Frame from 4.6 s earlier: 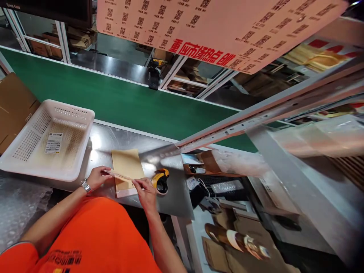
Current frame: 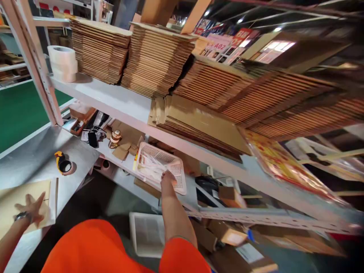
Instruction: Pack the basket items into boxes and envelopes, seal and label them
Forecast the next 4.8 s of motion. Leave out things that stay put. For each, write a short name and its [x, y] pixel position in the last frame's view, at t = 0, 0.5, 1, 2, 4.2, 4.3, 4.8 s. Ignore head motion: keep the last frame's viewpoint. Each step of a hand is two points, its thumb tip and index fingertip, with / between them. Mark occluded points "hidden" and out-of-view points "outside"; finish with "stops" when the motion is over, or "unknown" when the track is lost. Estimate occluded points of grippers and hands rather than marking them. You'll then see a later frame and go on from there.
tan padded envelope: hidden [40, 202] [27, 206] [21, 210] [19, 207] stops
white shipping label: hidden hidden outside outside [64, 200] [72, 183] [85, 170]

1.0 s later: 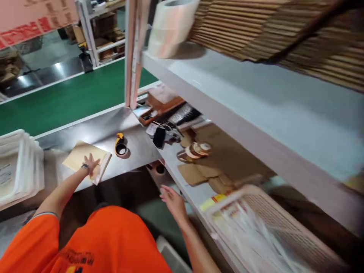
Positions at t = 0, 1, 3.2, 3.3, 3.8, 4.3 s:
white shipping label: [5, 175] [5, 175] [108, 176] [118, 168] [135, 166] [142, 171]
right hand: [162, 188]/[160, 186] [101, 170]/[108, 157] [106, 173]/[109, 173] [119, 173]/[119, 171] [146, 182]/[139, 179] [155, 190]/[150, 188]

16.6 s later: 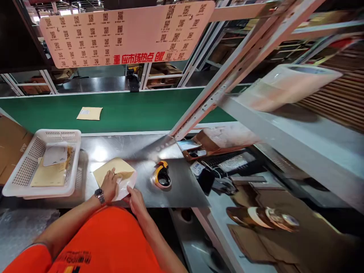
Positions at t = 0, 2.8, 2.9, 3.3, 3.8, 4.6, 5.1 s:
tan padded envelope: [115, 178] [131, 176] [131, 176] [130, 177] [129, 177] [128, 169] [128, 170]
flat pale yellow packet: [50, 174] [50, 174] [50, 174] [40, 166] [27, 156] [155, 203] [150, 212]
left hand: [114, 185]/[120, 176] [90, 163]/[92, 164] [83, 161]/[84, 162] unknown
right hand: [124, 185]/[123, 187] [136, 191]/[139, 196] [137, 193]/[140, 198] unknown

